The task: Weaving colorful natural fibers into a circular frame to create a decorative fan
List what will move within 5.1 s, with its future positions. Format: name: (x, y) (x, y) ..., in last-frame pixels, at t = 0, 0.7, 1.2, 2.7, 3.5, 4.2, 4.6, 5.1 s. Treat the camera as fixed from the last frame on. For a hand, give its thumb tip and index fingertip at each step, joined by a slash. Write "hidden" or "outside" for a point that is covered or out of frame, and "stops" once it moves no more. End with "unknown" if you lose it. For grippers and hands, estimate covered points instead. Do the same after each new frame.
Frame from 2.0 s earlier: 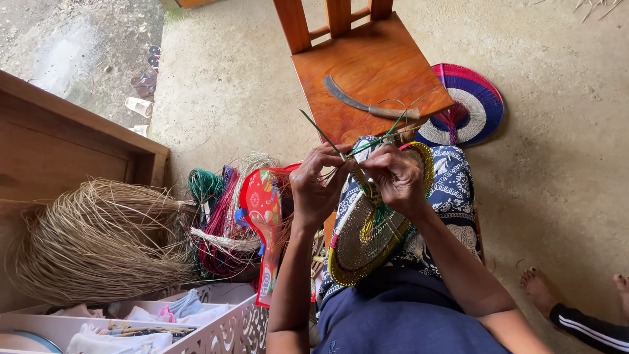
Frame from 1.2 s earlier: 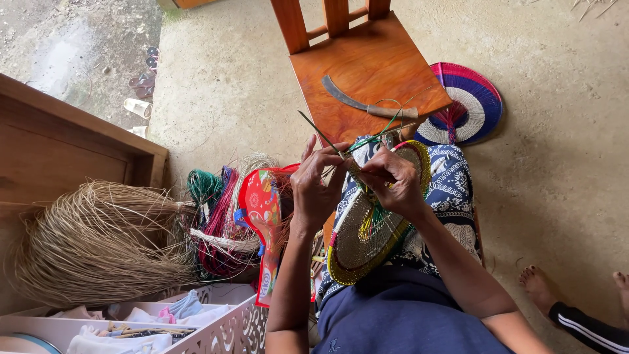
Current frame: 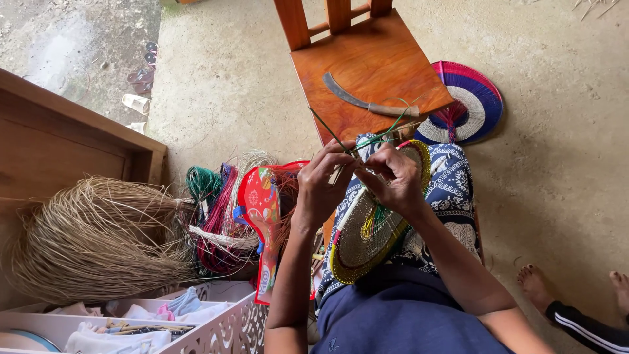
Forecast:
left hand: (355, 160)/(352, 162) (355, 164)/(354, 158) (354, 162)/(350, 162) (357, 168)/(349, 172) (359, 163)/(354, 166) (360, 162)/(356, 166) (370, 169)/(366, 169) (367, 163)/(346, 148)
right hand: (355, 170)/(365, 167) (381, 181)/(381, 192) (368, 172)/(360, 160) (360, 169)/(355, 166) (362, 175)/(361, 170) (366, 174)/(373, 165) (363, 170)/(370, 172) (376, 180)/(379, 178)

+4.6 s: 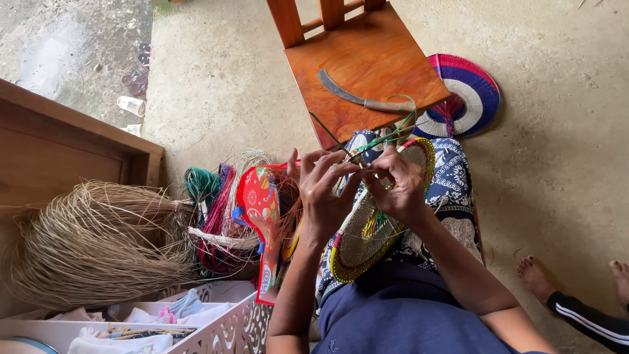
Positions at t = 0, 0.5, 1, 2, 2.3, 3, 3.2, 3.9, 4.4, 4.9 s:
green fiber strand: (340, 146) (343, 143) (354, 142) (365, 142) (361, 144) (369, 159) (367, 161) (362, 158) (353, 153) (355, 159)
left hand: (365, 169)/(361, 168) (362, 163)/(340, 148) (359, 160)/(363, 150) (365, 156)/(368, 144) (364, 159)/(367, 146) (376, 167)/(368, 172) (379, 172)/(375, 175) (374, 167)/(365, 168) (361, 161)/(355, 163) (349, 152)/(345, 156)
right hand: (358, 170)/(365, 171) (372, 180)/(374, 178) (381, 172)/(371, 163) (379, 160)/(373, 156) (378, 159)/(378, 158) (373, 163)/(371, 163) (374, 162)/(373, 163) (370, 171)/(369, 169) (368, 170)/(368, 161) (375, 164)/(375, 165)

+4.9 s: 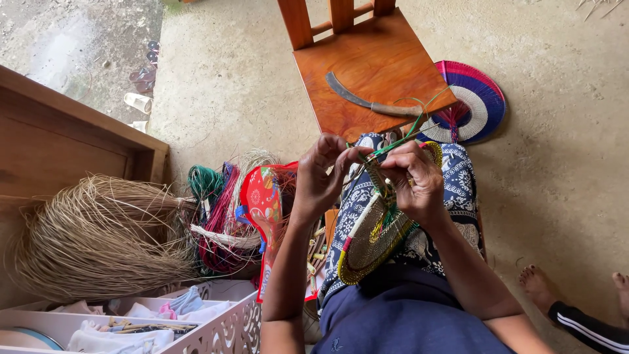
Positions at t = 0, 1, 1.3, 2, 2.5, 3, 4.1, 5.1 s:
green fiber strand: (362, 159) (365, 161) (373, 155) (379, 166) (390, 181) (404, 188) (387, 148) (389, 145)
left hand: (355, 152)/(351, 156) (358, 151)/(350, 152) (373, 160)/(368, 160) (379, 167)/(380, 172) (379, 158)/(382, 159) (394, 169)/(396, 155) (387, 162)/(386, 156) (390, 159)/(386, 154)
right hand: (381, 165)/(381, 166) (383, 170)/(382, 165) (396, 171)/(393, 169) (381, 176)/(389, 181) (396, 193)/(396, 199) (411, 212)/(417, 223) (407, 177)/(400, 169) (402, 171)/(395, 163)

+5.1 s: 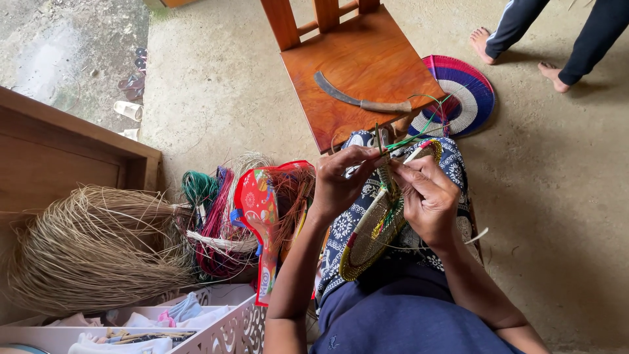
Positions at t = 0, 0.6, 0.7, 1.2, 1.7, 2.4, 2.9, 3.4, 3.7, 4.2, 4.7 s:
green fiber strand: (379, 146) (389, 189) (388, 188) (371, 168) (367, 172) (363, 161) (361, 159) stops
left hand: (381, 159)/(377, 154) (365, 154)/(371, 152) (370, 159)/(359, 162) (377, 171)/(372, 174) (379, 179)/(371, 178) (367, 170)/(362, 171) (355, 157)/(351, 159) (356, 159)/(352, 161) (361, 160)/(357, 161) stops
right hand: (393, 171)/(385, 163) (382, 168)/(383, 166) (380, 168)/(381, 166) (377, 176)/(378, 167) (373, 182)/(371, 179) (375, 175)/(376, 164) (381, 169)/(379, 169) (382, 165)/(378, 168) (381, 170)/(381, 170) (378, 176)/(381, 169) (372, 174)/(381, 168)

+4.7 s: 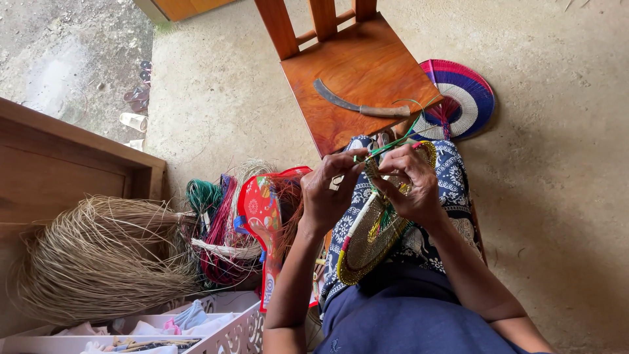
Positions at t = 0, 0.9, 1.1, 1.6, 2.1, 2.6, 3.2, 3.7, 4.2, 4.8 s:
green fiber strand: (359, 158) (355, 157) (357, 157) (363, 155) (363, 157) (359, 155) (362, 157) (371, 158) (365, 156) (373, 162)
left hand: (361, 162)/(357, 165) (355, 159)/(350, 165) (361, 160)/(355, 164) (363, 160)/(361, 161) (365, 161)/(361, 162) (361, 159)/(355, 160) (366, 160)/(362, 162) (368, 164)/(370, 165) (367, 160)/(361, 161) (373, 165)/(371, 168)
right hand: (369, 177)/(377, 171) (367, 178)/(375, 169) (367, 178)/(376, 169) (367, 178)/(375, 168) (369, 178)/(379, 169) (369, 177)/(378, 167) (370, 177)/(378, 168) (372, 174)/(381, 167) (369, 180)/(378, 171) (371, 175)/(393, 169)

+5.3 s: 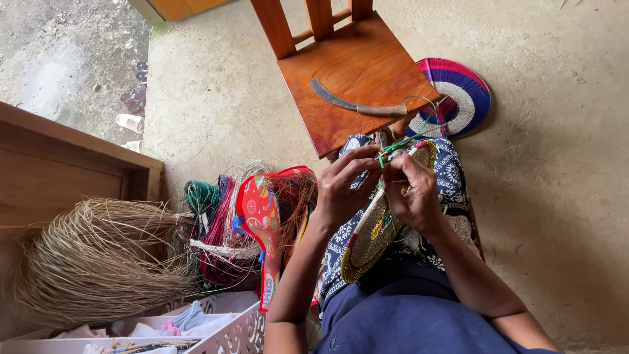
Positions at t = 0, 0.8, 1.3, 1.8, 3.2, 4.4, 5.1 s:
green fiber strand: (381, 162) (392, 182) (388, 185) (403, 184) (373, 152) (375, 194) (356, 162)
left hand: (379, 164)/(379, 169) (387, 159)/(389, 162) (389, 166)/(389, 155) (396, 176)/(399, 156) (379, 162)/(376, 150) (361, 167)/(355, 169) (368, 168)/(357, 171)
right hand: (381, 173)/(383, 179) (395, 195)/(395, 202) (391, 189)/(389, 192) (405, 196)/(405, 201) (395, 179)/(388, 167) (371, 174)/(374, 171) (374, 173)/(373, 171)

